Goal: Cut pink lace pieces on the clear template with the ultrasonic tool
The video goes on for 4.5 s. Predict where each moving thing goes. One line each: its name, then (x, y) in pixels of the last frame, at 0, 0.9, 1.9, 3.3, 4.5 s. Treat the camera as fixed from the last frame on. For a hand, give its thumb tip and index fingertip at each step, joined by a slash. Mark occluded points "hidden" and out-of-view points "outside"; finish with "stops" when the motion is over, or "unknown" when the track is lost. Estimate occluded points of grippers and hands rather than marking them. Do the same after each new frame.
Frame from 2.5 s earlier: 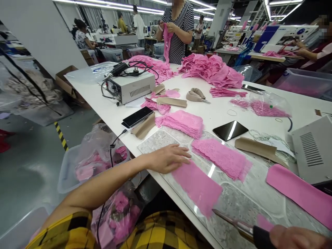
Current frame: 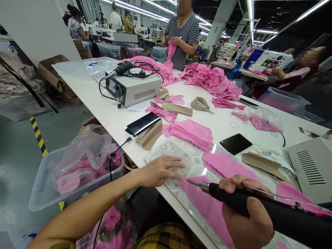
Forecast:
black handheld ultrasonic tool with metal tip: (267, 209) (300, 212) (307, 212) (300, 206) (303, 206)
left hand: (167, 174)/(180, 181) (193, 192)/(200, 190) (197, 196)/(204, 191) (194, 193)/(206, 190) (193, 194)/(204, 190)
right hand: (247, 194)/(243, 186) (278, 193)/(275, 186) (281, 190)/(275, 183) (270, 185)/(267, 179) (265, 181)/(264, 180)

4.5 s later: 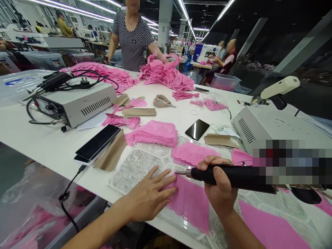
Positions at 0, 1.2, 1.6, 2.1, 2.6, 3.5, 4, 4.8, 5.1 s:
black handheld ultrasonic tool with metal tip: (239, 178) (317, 213) (312, 212) (308, 212) (321, 228) (320, 224) (316, 224) (278, 196) (271, 191)
left hand: (168, 200)/(178, 190) (195, 218)/(204, 208) (202, 229)/(210, 217) (203, 232)/(210, 219) (197, 241)/(211, 229) (196, 242)/(210, 229) (198, 246)/(209, 231) (172, 205)/(179, 192) (168, 203)/(178, 190)
right hand: (213, 166)/(213, 164) (290, 198)/(280, 188) (287, 197)/(275, 187) (281, 195)/(273, 189) (306, 223)/(284, 208) (305, 218)/(283, 204) (293, 215)/(278, 205) (254, 184)/(248, 181) (249, 179)/(245, 174)

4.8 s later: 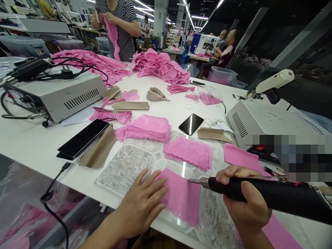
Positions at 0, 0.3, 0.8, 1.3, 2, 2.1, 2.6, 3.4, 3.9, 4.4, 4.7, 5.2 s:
black handheld ultrasonic tool with metal tip: (265, 192) (258, 188) (238, 180) (214, 174) (205, 172) (206, 173) (196, 176) (183, 182) (246, 187) outside outside outside
left hand: (161, 201)/(169, 189) (157, 200)/(167, 187) (146, 202)/(157, 189) (141, 205)/(152, 193) (141, 208)/(151, 194) (140, 209)/(150, 195) (135, 211)/(145, 198) (133, 217)/(143, 204) (128, 211)/(144, 201) outside/(250, 239) (251, 240)/(251, 222) (247, 238)/(247, 218)
right hand: (242, 180)/(236, 177) (238, 175)/(233, 171) (220, 169)/(217, 167) (199, 163)/(197, 160) (193, 164)/(192, 162) (193, 165)/(192, 161) (183, 169)/(184, 166) (171, 176)/(170, 169) (224, 176)/(218, 168) outside outside outside

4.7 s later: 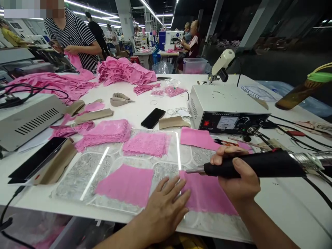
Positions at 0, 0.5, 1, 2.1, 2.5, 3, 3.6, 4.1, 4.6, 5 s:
black handheld ultrasonic tool with metal tip: (254, 165) (256, 166) (241, 162) (318, 183) (308, 181) (297, 184) (281, 178) (261, 173) (253, 171) (246, 177)
left hand: (188, 207)/(191, 192) (187, 207)/(190, 190) (188, 208)/(191, 189) (183, 201)/(192, 185) (184, 202)/(191, 185) (182, 206)/(190, 190) (183, 209)/(188, 191) (184, 213)/(188, 193) (185, 215)/(188, 193) (185, 224)/(189, 204)
right hand: (234, 159)/(228, 154) (236, 160)/(230, 154) (222, 157)/(218, 153) (289, 173)/(280, 166) (279, 170)/(273, 166) (274, 172)/(268, 166) (260, 170)/(256, 164) (243, 166)/(239, 161) (234, 164)/(232, 161) (230, 170)/(224, 165)

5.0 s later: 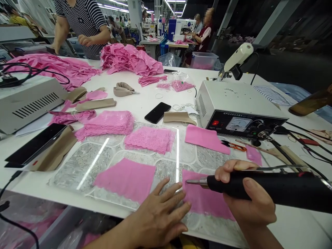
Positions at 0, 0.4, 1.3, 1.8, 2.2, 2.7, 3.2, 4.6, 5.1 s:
black handheld ultrasonic tool with metal tip: (266, 187) (258, 186) (267, 199) (270, 199) outside outside outside hidden outside
left hand: (185, 226)/(191, 205) (184, 226)/(190, 205) (188, 240)/(192, 214) (185, 240)/(193, 214) (183, 217)/(194, 202) (201, 228)/(210, 208) outside/(245, 221) outside/(255, 231) outside/(257, 232)
right hand: (246, 177)/(238, 171) (235, 175)/(229, 173) (248, 191)/(238, 183) (242, 189)/(234, 184) outside outside outside unknown

